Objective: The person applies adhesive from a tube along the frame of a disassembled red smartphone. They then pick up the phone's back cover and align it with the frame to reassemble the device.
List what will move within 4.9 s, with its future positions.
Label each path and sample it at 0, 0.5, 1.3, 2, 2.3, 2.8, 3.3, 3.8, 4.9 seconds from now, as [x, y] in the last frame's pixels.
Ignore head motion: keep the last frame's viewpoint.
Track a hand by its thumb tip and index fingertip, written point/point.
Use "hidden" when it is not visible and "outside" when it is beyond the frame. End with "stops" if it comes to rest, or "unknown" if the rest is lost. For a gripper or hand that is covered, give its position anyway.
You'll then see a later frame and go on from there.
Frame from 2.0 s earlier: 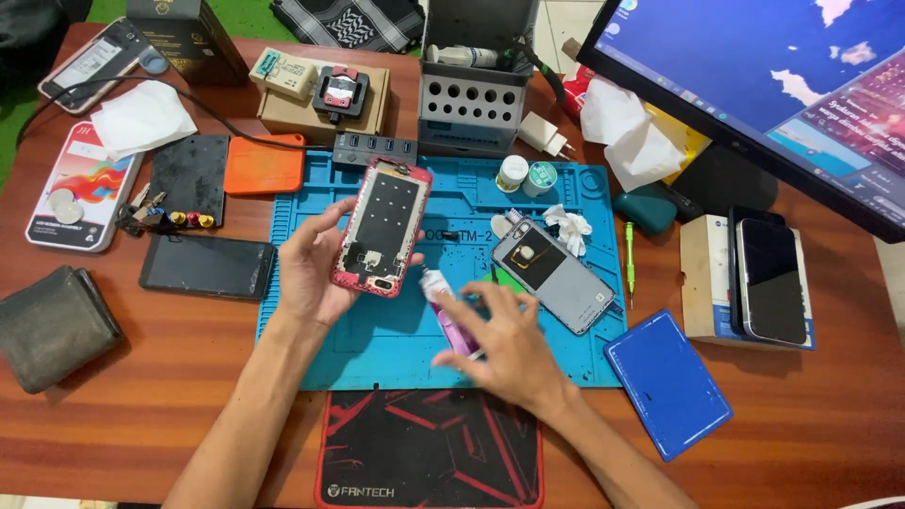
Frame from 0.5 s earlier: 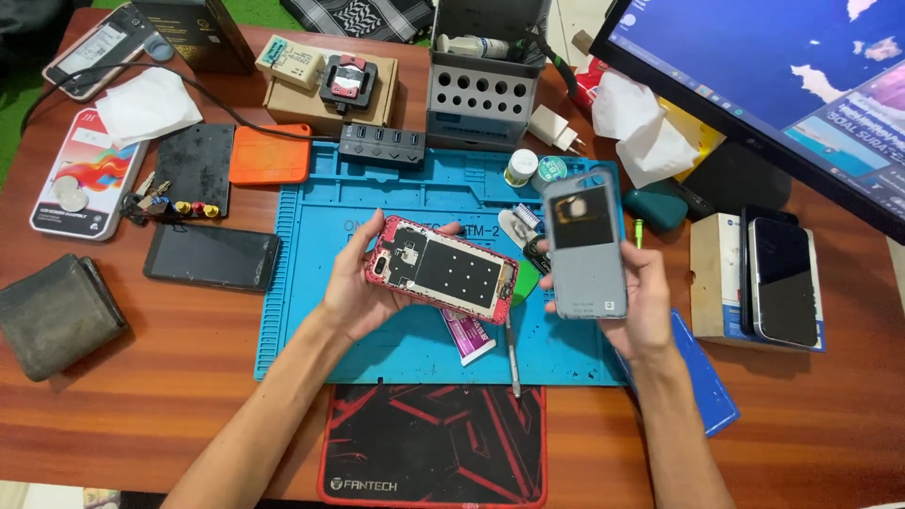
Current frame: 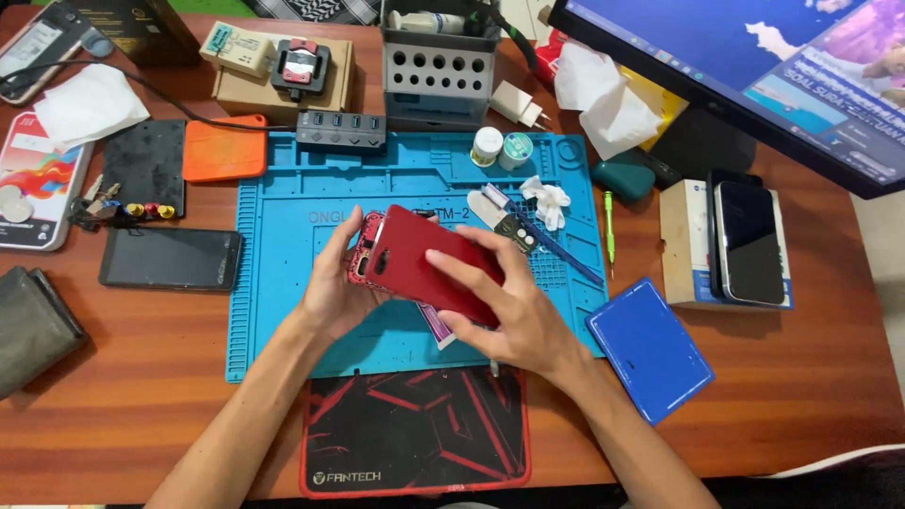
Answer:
red smartphone body: [421, 266] [417, 267] [416, 268] [415, 260] [411, 257] [412, 255] [425, 250] [469, 279] [345, 231]
red phone back cover: [436, 264] [421, 264] [419, 265] [416, 257] [412, 254] [413, 252] hidden hidden hidden
left hand: [363, 198]/[426, 227] [357, 195]/[426, 228] [352, 205]/[435, 227] [376, 238]/[415, 230] [367, 234]/[422, 216] [361, 232]/[413, 202] [422, 252]/[426, 214] [465, 291]/[481, 271] [337, 209]/[308, 169]
right hand: [439, 317]/[432, 259] [429, 312]/[413, 264] [426, 312]/[407, 263] [419, 321]/[404, 259] [457, 291]/[436, 276] [478, 281]/[437, 277] [455, 281]/[454, 257] [484, 252]/[494, 213] [413, 315]/[426, 268]

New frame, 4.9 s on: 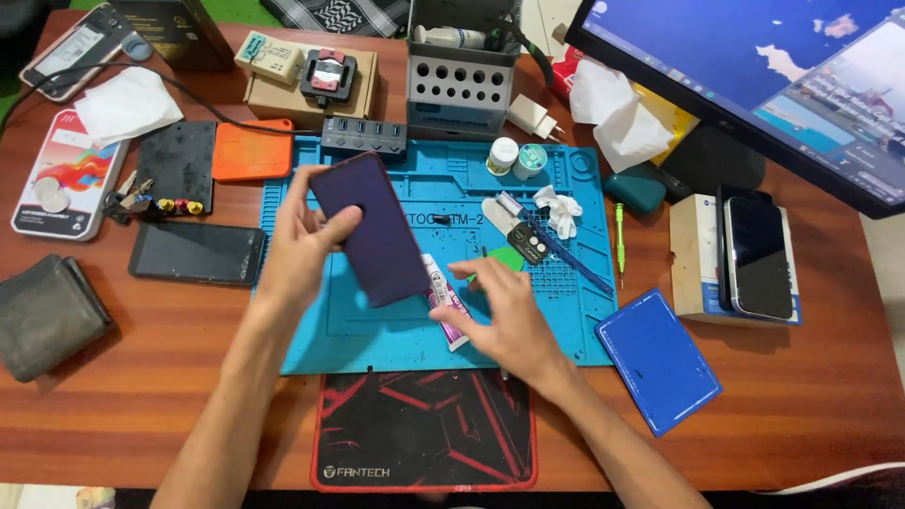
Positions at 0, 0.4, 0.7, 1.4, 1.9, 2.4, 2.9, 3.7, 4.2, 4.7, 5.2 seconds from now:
red smartphone body: [369, 230] [386, 261] [392, 268] stops
white and purple adhesive tube: [444, 303] [493, 248] [509, 259] [390, 225] [397, 227] [400, 233] [399, 241] [403, 239] [400, 248] stops
small black tube cap: [441, 221] [441, 221] [441, 221] [441, 221] [460, 192] [450, 218] [449, 228] [433, 236] hidden hidden hidden
left hand: [363, 209]/[338, 170] [395, 232]/[380, 209] [393, 240]/[371, 205] [401, 223]/[409, 213] [418, 241]/[405, 229] [423, 245]/[410, 239] [425, 250]/[410, 241] [419, 245]/[402, 239] [391, 238]/[391, 236] [395, 236]/[389, 247] [390, 226]/[395, 240]
right hand: [431, 314]/[445, 269] [490, 271]/[507, 228] [498, 262]/[504, 224] [481, 206]/[469, 195] [461, 202]/[460, 186] [444, 224]/[450, 210] [440, 234]/[444, 215] [437, 234]/[426, 225] [428, 235]/[449, 276] [414, 255]/[434, 267] [425, 239]/[442, 280]

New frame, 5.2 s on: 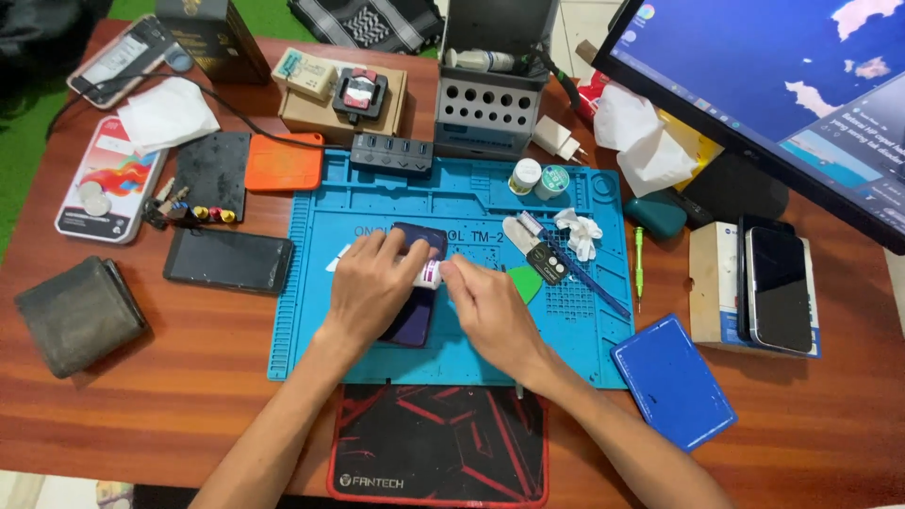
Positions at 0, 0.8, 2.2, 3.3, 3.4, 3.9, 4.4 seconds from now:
red smartphone body: [413, 287] [411, 290] [345, 251] [111, 207] [118, 207] [168, 206] [270, 243]
white and purple adhesive tube: [419, 273] [349, 203] stops
silver pen-shaped knife: [519, 390] [519, 390] [632, 244] [293, 241] [306, 247] stops
blue toothbrush: [577, 269] [578, 273] [635, 251] [300, 254] [323, 266] [438, 325] [353, 305]
green screwdriver: [638, 264] [638, 264] [632, 251] [288, 260] stops
left hand: [409, 247]/[413, 261] [426, 270]/[366, 228] [343, 234]/[336, 208] [85, 190]/[118, 177] [93, 188]/[125, 176] [150, 184]/[164, 167] [276, 217]/[292, 194]
right hand: [443, 263]/[457, 302] [583, 286]/[579, 266] [636, 272]/[650, 269] [297, 264]/[319, 246] [357, 321]/[329, 292] [459, 348]/[430, 306] [395, 331]/[366, 293]

